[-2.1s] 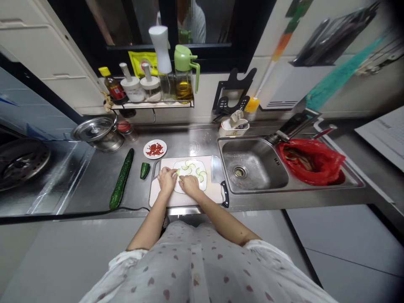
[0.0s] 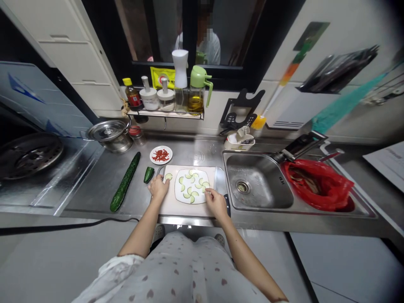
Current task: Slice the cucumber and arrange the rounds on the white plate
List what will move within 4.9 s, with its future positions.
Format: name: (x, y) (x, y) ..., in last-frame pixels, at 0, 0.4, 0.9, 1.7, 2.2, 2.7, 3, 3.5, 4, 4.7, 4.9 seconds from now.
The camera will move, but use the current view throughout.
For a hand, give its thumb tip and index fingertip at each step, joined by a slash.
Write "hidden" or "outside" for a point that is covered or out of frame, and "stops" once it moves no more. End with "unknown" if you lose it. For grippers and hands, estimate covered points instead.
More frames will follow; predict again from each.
thin cucumber slice: (169, 176) (168, 177) (169, 178) (187, 189) (186, 186) (186, 182) (183, 181) stops
left hand: (167, 179)/(163, 176) (169, 179)/(165, 175) (167, 178)/(166, 176) (189, 191)/(187, 188) (183, 181)/(189, 187) (184, 185)/(183, 179) (182, 185)/(179, 181) (179, 185)/(177, 183) stops
right hand: (207, 192)/(205, 191) (207, 194)/(205, 192) (209, 193)/(207, 191) (191, 189)/(188, 188) (191, 185)/(189, 185) (191, 184)/(190, 183) (189, 183)/(188, 183) (187, 182)/(186, 182) stops

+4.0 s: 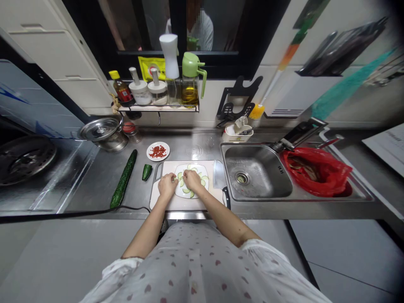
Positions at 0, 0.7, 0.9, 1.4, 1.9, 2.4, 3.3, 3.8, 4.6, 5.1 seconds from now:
right hand: (185, 176)/(184, 176) (185, 175)/(184, 176) (184, 177)/(183, 178) (184, 178)/(183, 179) (187, 176)/(186, 177) (189, 178)/(188, 178) (189, 176)/(188, 177) (210, 174)/(208, 173) (206, 181)/(205, 178) (197, 187)/(195, 187)

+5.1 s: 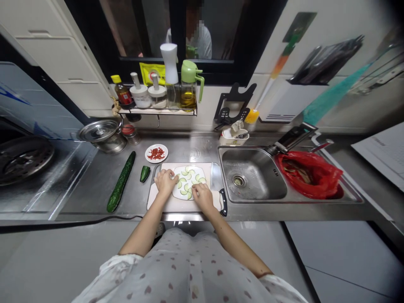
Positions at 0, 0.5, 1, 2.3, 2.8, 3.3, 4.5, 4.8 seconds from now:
left hand: (177, 176)/(173, 176) (152, 159)/(150, 158) (149, 155)/(150, 155) (185, 164)/(186, 165) (185, 165)/(186, 166) (186, 165)/(186, 168) (186, 169)/(186, 169) (186, 170)/(186, 169)
right hand: (194, 188)/(192, 188) (198, 189)/(196, 190) (201, 188)/(200, 189) (189, 164)/(189, 165) (189, 166)/(188, 165) (190, 166)/(189, 167) (190, 170)/(190, 172) (190, 170)/(191, 172)

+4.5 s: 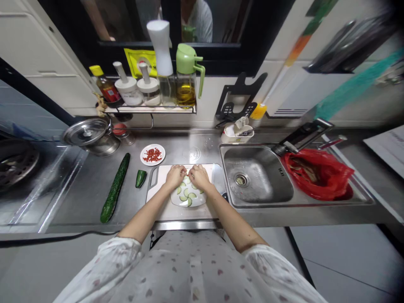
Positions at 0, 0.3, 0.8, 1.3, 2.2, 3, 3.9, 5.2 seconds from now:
left hand: (185, 172)/(185, 172) (185, 173)/(185, 173) (185, 174)/(185, 173) (185, 174)/(185, 173) (184, 171)/(184, 171) (142, 160)/(142, 157) (143, 158)/(143, 157) (177, 158)/(176, 160)
right hand: (189, 174)/(190, 175) (189, 174)/(190, 175) (189, 175)/(189, 175) (190, 173)/(190, 174) (196, 178)/(195, 179) (204, 191)/(201, 192) (206, 192)/(203, 193) (192, 170)/(190, 171)

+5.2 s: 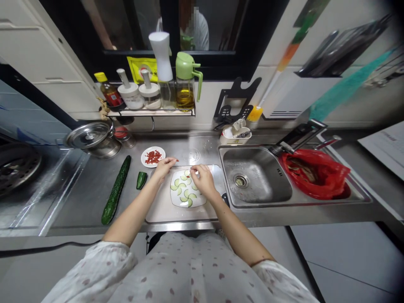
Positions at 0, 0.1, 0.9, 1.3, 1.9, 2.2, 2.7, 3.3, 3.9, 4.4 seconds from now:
small red chili piece: (177, 160) (180, 162) (191, 171) (198, 180) (198, 185) (198, 186) (198, 185) (198, 185) hidden hidden
left hand: (177, 159)/(176, 161) (180, 161)/(179, 162) (192, 170)/(191, 172) (190, 178)/(189, 178) (196, 183)/(195, 183) (197, 184)/(195, 183) (197, 184)/(195, 183) (197, 184)/(195, 183) (160, 165)/(158, 162) (145, 164)/(143, 162)
right hand: (192, 171)/(190, 171) (192, 169)/(189, 169) (193, 172)/(192, 173) (201, 180)/(201, 181) (200, 184)/(201, 186) (201, 184)/(201, 186) (200, 184)/(200, 186) (201, 183)/(200, 184) (195, 187)/(194, 188) (196, 186)/(195, 188)

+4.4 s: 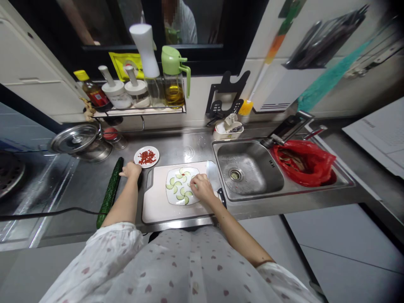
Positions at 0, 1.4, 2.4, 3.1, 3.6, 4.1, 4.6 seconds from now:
small red chili piece: hidden hidden hidden (156, 158) (169, 164) (185, 179) (185, 186)
left hand: (139, 165)/(137, 163) (155, 157)/(155, 157) (158, 154)/(157, 154) (156, 158)/(156, 159) (170, 164)/(169, 164) (185, 181)/(184, 181) (185, 186)/(183, 186)

